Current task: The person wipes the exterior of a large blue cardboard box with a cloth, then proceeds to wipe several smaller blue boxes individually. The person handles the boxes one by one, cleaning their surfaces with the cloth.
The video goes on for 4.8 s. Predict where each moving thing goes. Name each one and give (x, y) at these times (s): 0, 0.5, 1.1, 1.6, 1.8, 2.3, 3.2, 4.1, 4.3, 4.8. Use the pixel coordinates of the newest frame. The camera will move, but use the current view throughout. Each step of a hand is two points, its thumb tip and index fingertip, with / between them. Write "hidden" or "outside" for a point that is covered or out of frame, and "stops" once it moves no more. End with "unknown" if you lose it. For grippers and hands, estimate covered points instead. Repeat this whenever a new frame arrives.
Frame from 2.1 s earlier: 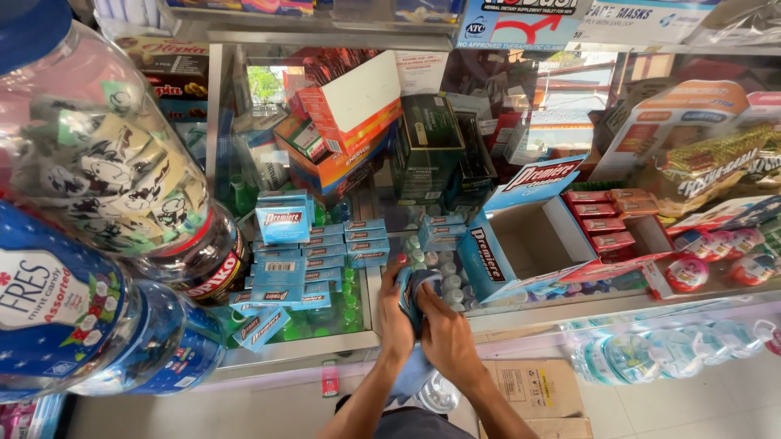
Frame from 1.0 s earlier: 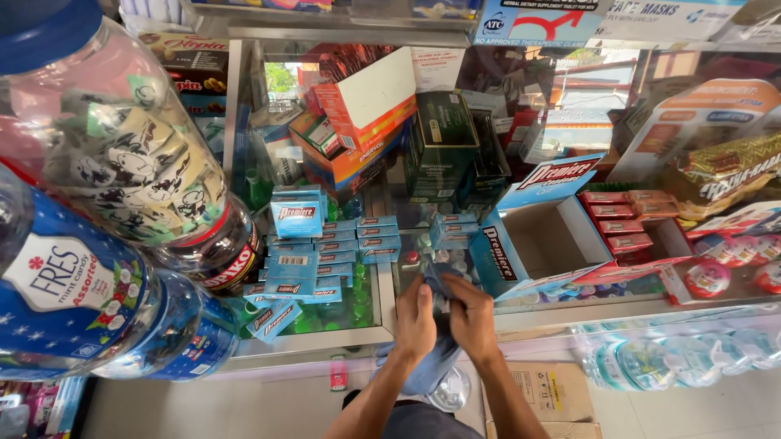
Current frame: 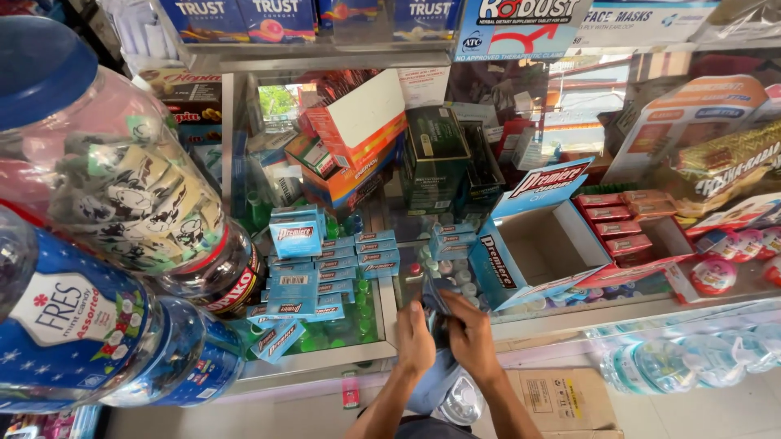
blue-grey cloth: (438, 360) (436, 358) (433, 374) (439, 355) (443, 356) (439, 355) (440, 350) (461, 366) (452, 382) (458, 382)
small light-blue Premiere box: (431, 300) (428, 304) (425, 309) hidden hidden hidden hidden (453, 342) (446, 336) (456, 342)
left hand: (415, 302)/(433, 299) (417, 303)/(437, 304) (426, 308)/(442, 296) (422, 304)/(438, 302) (429, 306)/(440, 307) (432, 304)/(446, 298) (421, 303)/(440, 296) (448, 361)/(457, 315) (444, 355)/(451, 310) (452, 356)/(461, 314)
right hand: (454, 324)/(434, 299) (453, 331)/(430, 309) (453, 341)/(434, 313) (459, 327)/(442, 298) (461, 329)/(443, 301) (455, 333)/(438, 307) (457, 330)/(440, 301) (470, 333)/(459, 325) (460, 347)/(448, 341) (470, 330)/(459, 329)

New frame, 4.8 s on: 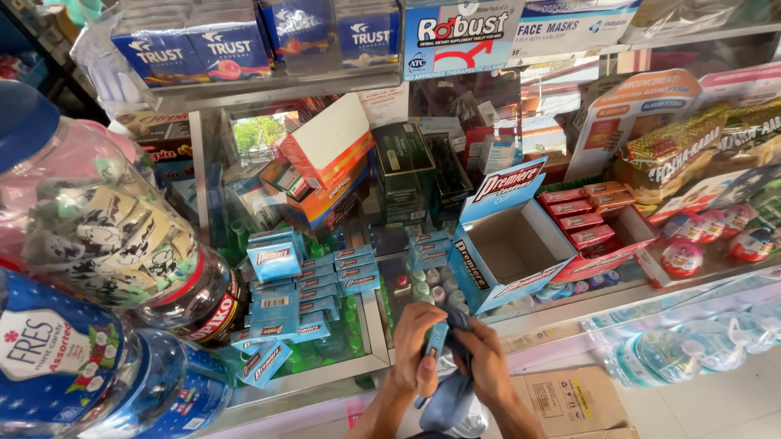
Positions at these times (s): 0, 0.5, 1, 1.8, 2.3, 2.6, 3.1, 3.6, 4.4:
blue-grey cloth: (450, 384) (434, 384) (425, 387) (440, 368) (443, 369) (443, 372) (447, 369) stops
small light-blue Premiere box: (434, 340) (418, 326) (409, 339) (423, 323) (419, 320) (420, 323) (418, 331) stops
left hand: (430, 353)/(438, 313) (411, 338)/(425, 300) (407, 350)/(415, 308) (433, 329)/(431, 300) (436, 320)/(420, 304) (438, 322)/(422, 307) (436, 329)/(421, 313) (434, 331)/(421, 314) (440, 336)/(422, 316)
right hand: (458, 332)/(448, 332) (447, 330)/(440, 328) (442, 332)/(435, 327) (447, 322)/(446, 316) (458, 327)/(458, 316) (461, 329)/(460, 316) (456, 332)/(453, 326) (455, 331)/(450, 326) (464, 326)/(457, 320)

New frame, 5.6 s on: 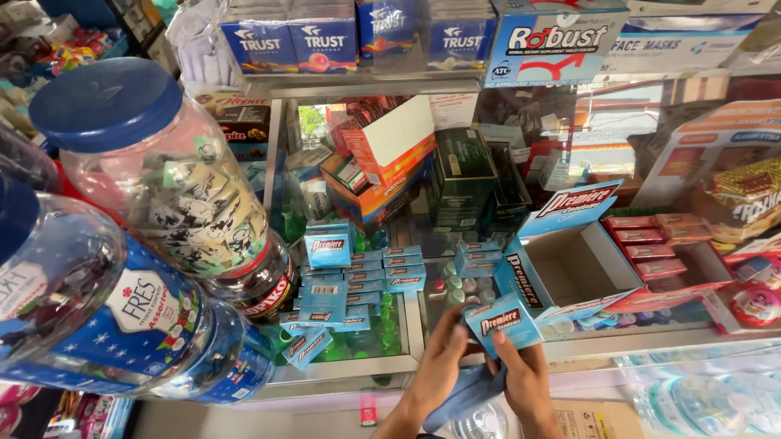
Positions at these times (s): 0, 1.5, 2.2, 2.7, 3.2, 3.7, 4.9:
blue-grey cloth: (470, 390) (478, 341) (471, 336) (463, 343) (469, 338) (453, 345) (462, 357)
small light-blue Premiere box: (502, 324) (520, 315) (506, 315) (487, 323) (514, 316) (482, 320) (473, 309)
left hand: (458, 327)/(474, 305) (480, 333)/(489, 320) (474, 325)/(480, 306) (464, 320)/(470, 308) (462, 331)/(477, 330) (445, 319)/(462, 330) (447, 318)/(463, 315)
right hand: (499, 334)/(494, 323) (505, 321)/(503, 318) (492, 320)/(489, 319) (478, 324)/(477, 320) (501, 322)/(503, 313) (472, 323)/(483, 311) (463, 312)/(471, 302)

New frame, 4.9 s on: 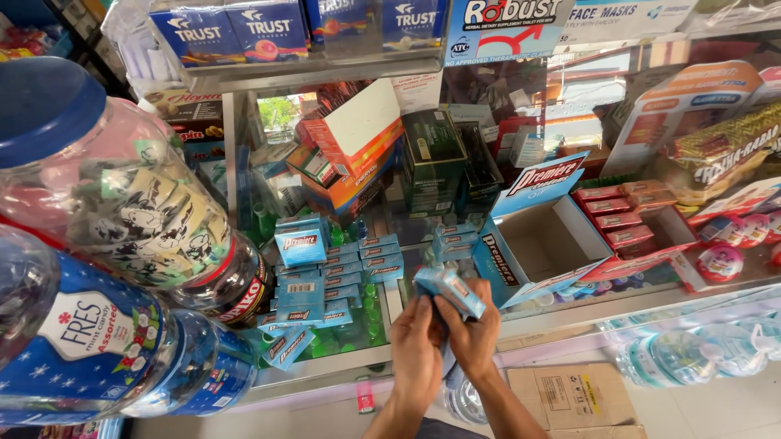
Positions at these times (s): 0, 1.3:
blue-grey cloth: (444, 341) (427, 314)
left hand: (426, 305)/(442, 299) (448, 321)/(445, 291)
right hand: (441, 296)/(448, 286) (449, 297)/(475, 274)

